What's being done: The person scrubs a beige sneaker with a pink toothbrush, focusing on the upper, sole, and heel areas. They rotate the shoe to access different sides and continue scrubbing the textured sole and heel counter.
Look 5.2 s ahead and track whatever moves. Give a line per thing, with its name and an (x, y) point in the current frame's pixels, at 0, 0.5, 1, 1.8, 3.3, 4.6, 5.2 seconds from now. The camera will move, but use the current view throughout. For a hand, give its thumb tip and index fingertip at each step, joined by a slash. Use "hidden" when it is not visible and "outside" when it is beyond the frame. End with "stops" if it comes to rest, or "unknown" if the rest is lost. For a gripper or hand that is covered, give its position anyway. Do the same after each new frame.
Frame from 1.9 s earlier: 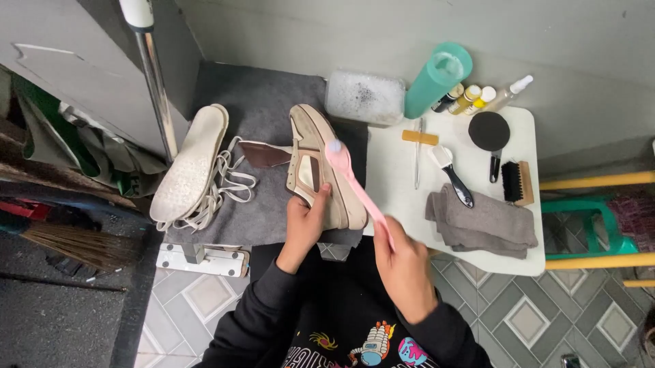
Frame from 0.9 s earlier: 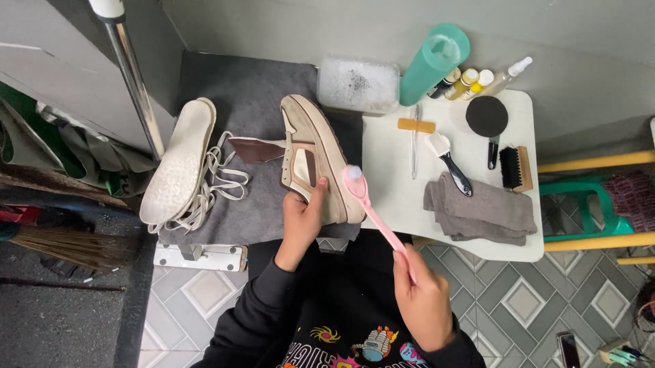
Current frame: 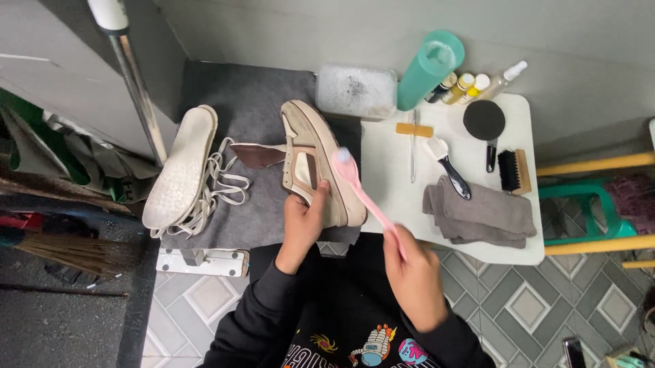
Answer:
pink long-handled brush: (370, 203) (381, 234) (353, 175) (369, 196) (388, 225) (372, 177) (390, 218)
left hand: (325, 184)/(306, 215) (325, 183)/(306, 214) (324, 183)/(320, 216) (329, 181)/(308, 213) stops
right hand: (388, 238)/(388, 233) (397, 271)/(402, 257) (369, 206)/(372, 201) (385, 233)/(388, 224) (401, 256)/(411, 267) (384, 205)/(403, 219) (402, 250)/(422, 262)

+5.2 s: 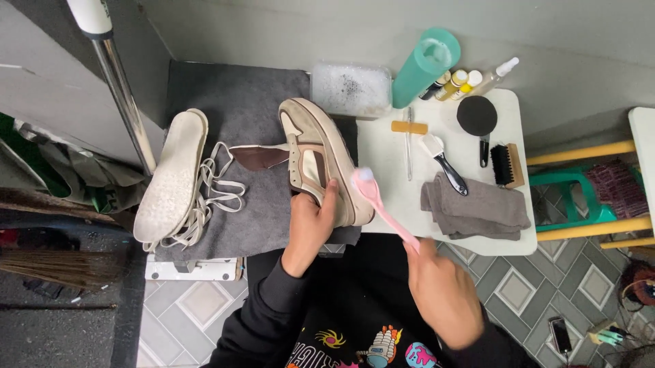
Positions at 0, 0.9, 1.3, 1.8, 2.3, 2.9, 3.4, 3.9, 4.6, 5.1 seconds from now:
pink long-handled brush: (391, 220) (390, 229) (380, 221) (372, 190) (397, 236) (363, 162) (387, 221) (382, 209) (363, 165) (396, 237)
left hand: (336, 185)/(312, 219) (334, 186)/(314, 221) (334, 186)/(313, 220) (333, 186)/(313, 219) (336, 184)/(314, 218) (331, 185)/(326, 223) (334, 185)/(315, 220) (333, 186)/(313, 219) (331, 185)/(326, 223) (336, 184)/(315, 220)
right hand: (405, 252)/(425, 262) (408, 262)/(428, 268) (394, 250)/(414, 259) (384, 220)/(403, 232) (409, 272)/(431, 278) (373, 185)/(391, 196) (399, 252)/(418, 263) (398, 239)/(420, 250) (376, 189)/(396, 198) (410, 272)/(432, 281)

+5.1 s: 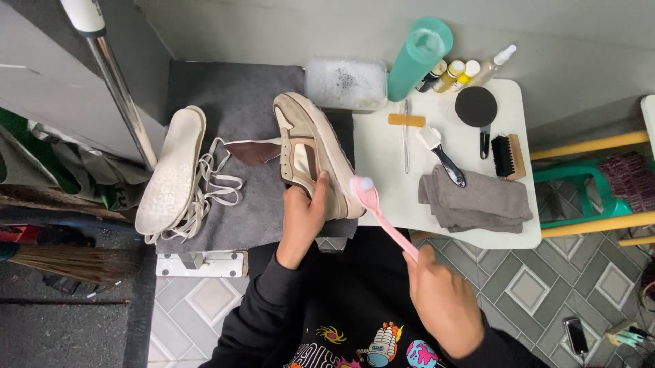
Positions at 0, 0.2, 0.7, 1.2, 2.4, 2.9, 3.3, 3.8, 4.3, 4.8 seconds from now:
pink long-handled brush: (390, 228) (390, 231) (350, 146) (389, 216) (382, 204) (388, 216) (391, 227) (366, 165) (369, 180) (391, 229)
left hand: (326, 176)/(305, 211) (327, 176)/(306, 211) (325, 177)/(308, 210) (330, 174)/(311, 207) (336, 171)/(319, 202) (335, 169)/(319, 201) (335, 170)/(316, 202) (329, 169)/(326, 205) (327, 170)/(323, 208) (331, 172)/(310, 206)
right hand: (403, 262)/(426, 272) (404, 267)/(428, 275) (367, 172)/(385, 184) (401, 249)/(420, 258) (391, 231)/(402, 241) (399, 244)/(411, 255) (405, 257)/(417, 267) (382, 184)/(392, 208) (383, 199)/(395, 222) (404, 261)/(422, 274)

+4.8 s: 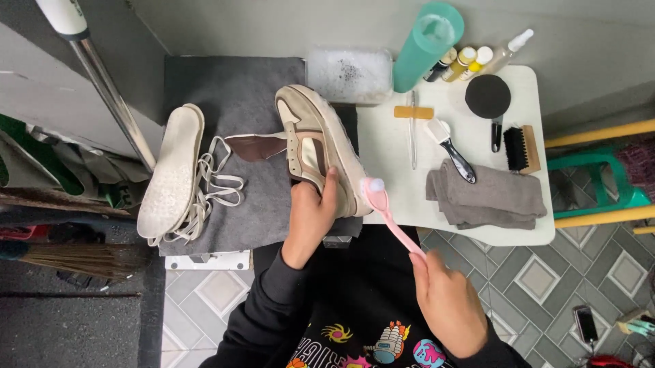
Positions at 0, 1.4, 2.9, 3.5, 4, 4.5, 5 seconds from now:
pink long-handled brush: (398, 230) (336, 121) (366, 176) (376, 197) (357, 157) (389, 213) (370, 187)
left hand: (335, 173)/(314, 209) (324, 176)/(321, 217) stops
right hand: (412, 263)/(431, 276) (349, 137)/(369, 156) (379, 201)/(395, 216) (390, 224)/(410, 236) (371, 183)/(390, 194) (403, 243)/(421, 250) (380, 212)/(398, 229)

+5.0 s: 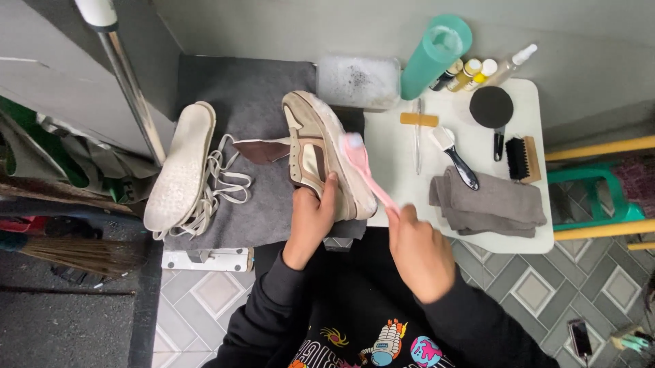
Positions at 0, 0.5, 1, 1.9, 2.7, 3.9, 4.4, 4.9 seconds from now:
pink long-handled brush: (377, 188) (369, 169) (395, 225) (383, 201) (377, 193) (398, 243) (383, 197) (378, 186)
right hand: (386, 213)/(402, 230) (382, 195)/(397, 207) (407, 254)/(422, 265) (397, 224)/(411, 239) (392, 218)/(409, 227) (411, 274)/(431, 284) (396, 223)/(412, 236) (394, 210)/(410, 221)

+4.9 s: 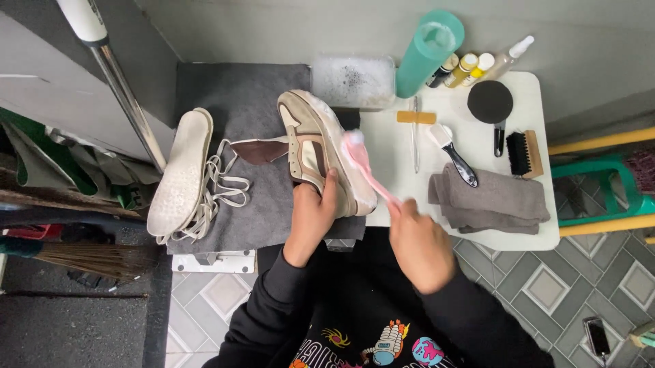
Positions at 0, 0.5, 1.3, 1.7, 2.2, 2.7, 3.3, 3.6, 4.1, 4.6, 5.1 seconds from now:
beige sneaker: (323, 154) (323, 154) (315, 157) stops
pink long-handled brush: (375, 184) (396, 218) (353, 136) (344, 110) (316, 103) (311, 103) (321, 105) (323, 107) (320, 105) (315, 101) (306, 103)
left hand: (334, 173)/(317, 208) (333, 174)/(312, 208) (324, 175)/(320, 212) stops
right hand: (391, 208)/(407, 219) (411, 248)/(429, 255) (369, 151)/(397, 165) (367, 111)/(403, 130) (332, 108)/(366, 119) (326, 109)/(358, 118) (336, 112)/(369, 123) (340, 112)/(372, 122) (339, 114)/(372, 122) (331, 103)/(363, 116) (323, 108)/(355, 120)

